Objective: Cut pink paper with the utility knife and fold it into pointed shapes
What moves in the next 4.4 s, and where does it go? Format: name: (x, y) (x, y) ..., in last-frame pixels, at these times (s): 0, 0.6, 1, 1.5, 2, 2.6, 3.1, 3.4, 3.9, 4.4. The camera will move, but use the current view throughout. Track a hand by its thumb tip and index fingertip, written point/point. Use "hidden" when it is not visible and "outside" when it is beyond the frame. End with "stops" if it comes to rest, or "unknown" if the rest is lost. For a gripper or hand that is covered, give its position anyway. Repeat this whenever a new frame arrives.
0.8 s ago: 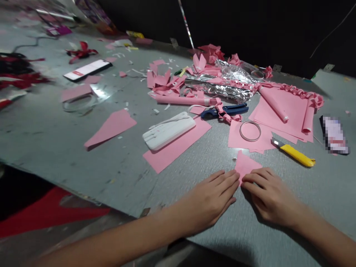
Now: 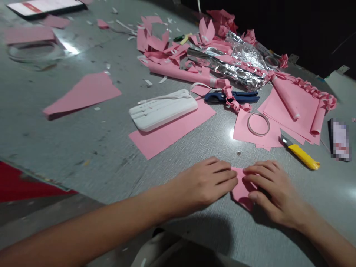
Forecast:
small folded pink paper: (243, 187) (225, 198) (221, 196) (222, 198) (224, 197) (224, 199) stops
left hand: (233, 182)/(236, 183) (227, 176)/(230, 175) (217, 181)/(216, 183) (214, 184)/(223, 182) (215, 193)/(225, 185) (213, 200)/(228, 190) (213, 203)/(229, 190) (212, 205)/(228, 192) (211, 210)/(226, 193) (209, 216)/(222, 203)
right hand: (245, 196)/(242, 185) (235, 211)/(226, 196) (238, 208)/(225, 198) (234, 211)/(225, 197) (241, 205)/(225, 188) (237, 208)/(226, 190) stops

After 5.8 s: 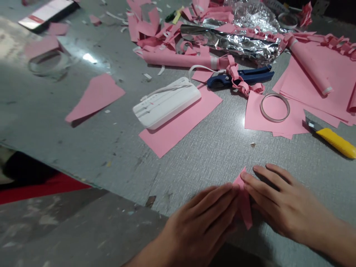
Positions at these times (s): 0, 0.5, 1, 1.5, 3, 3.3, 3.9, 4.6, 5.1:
left hand: (232, 220)/(242, 201) (246, 223)/(245, 200) (244, 215)/(244, 193) (243, 219)/(244, 197) (245, 222)/(243, 196) (245, 227)/(248, 194) (239, 216)/(248, 192) (237, 222)/(244, 200) (238, 246)/(242, 212)
right hand: (258, 201)/(241, 188) (258, 203)/(241, 187) (256, 204)/(240, 185) (256, 202)/(241, 185) (257, 210)/(251, 195) (255, 209)/(246, 196) (259, 208)/(247, 201) (253, 213)/(246, 204) (257, 214)/(244, 201)

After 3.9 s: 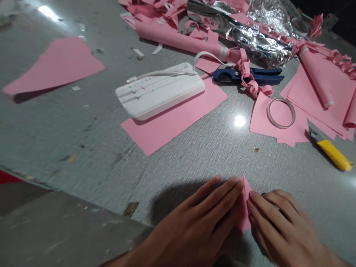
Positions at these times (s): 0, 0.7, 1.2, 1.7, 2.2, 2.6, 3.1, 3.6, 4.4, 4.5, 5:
small folded pink paper: (245, 204) (242, 203) (242, 205) (242, 208) (247, 209) (251, 211) (262, 180) (260, 179) (261, 178) (261, 179) (266, 178)
left hand: (239, 227)/(248, 200) (234, 232)/(242, 208) (233, 258)/(238, 220) (231, 241)/(242, 217) (241, 216)/(249, 189) (244, 212)/(252, 187) (256, 174)/(266, 165) (259, 175)/(268, 165) (260, 175)/(267, 165) (259, 175)/(267, 166) (263, 192)/(253, 194)
right hand: (258, 217)/(245, 209) (252, 223)/(244, 211) (256, 224)/(243, 209) (258, 225)/(243, 209) (268, 246)/(253, 222) (297, 241)/(279, 237) (278, 197)/(264, 193) (279, 194)/(264, 187) (277, 193)/(264, 186) (278, 195)/(264, 189) (272, 196)/(267, 197)

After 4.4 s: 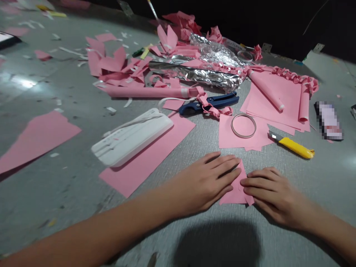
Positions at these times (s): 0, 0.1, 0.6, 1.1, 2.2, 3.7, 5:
small folded pink paper: (238, 187) (237, 187) (241, 186) (240, 185) (240, 183) (238, 179) (239, 174)
left hand: (234, 185)/(242, 173) (233, 184)/(241, 174) (238, 199)/(233, 204) (233, 205)/(234, 205) (228, 219)/(227, 213) (232, 209)/(236, 203) (234, 211)/(241, 197)
right hand: (253, 196)/(242, 194) (253, 198)/(242, 196) (248, 201)/(244, 203) (248, 196)/(240, 198) (250, 198)/(239, 198) (260, 201)/(247, 198) (247, 183)/(247, 187)

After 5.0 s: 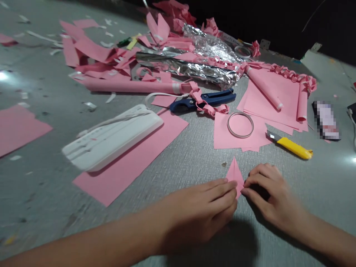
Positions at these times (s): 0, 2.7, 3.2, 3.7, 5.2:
small folded pink paper: (235, 177) hidden hidden (238, 168) (229, 168)

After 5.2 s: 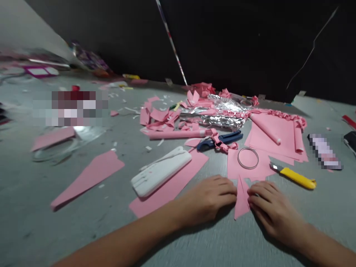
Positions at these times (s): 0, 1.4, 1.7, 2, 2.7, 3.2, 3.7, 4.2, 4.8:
small folded pink paper: (242, 197) (240, 199) (237, 203) (239, 202) (239, 197) stops
left hand: (229, 199)/(239, 207) (240, 200)/(233, 212) (229, 203)/(233, 212) (234, 210)/(229, 221) (234, 198)/(232, 211) (234, 195)/(232, 207) (232, 197)/(231, 207) (232, 195)/(231, 205) (230, 201)/(229, 211)
right hand: (255, 205)/(248, 206) (257, 221)/(242, 218) (256, 216)/(244, 218) (257, 214)/(246, 218) (251, 210)/(244, 217) (249, 206)/(242, 214) (249, 209)/(241, 214) (248, 208)/(240, 210) (246, 213)/(239, 206)

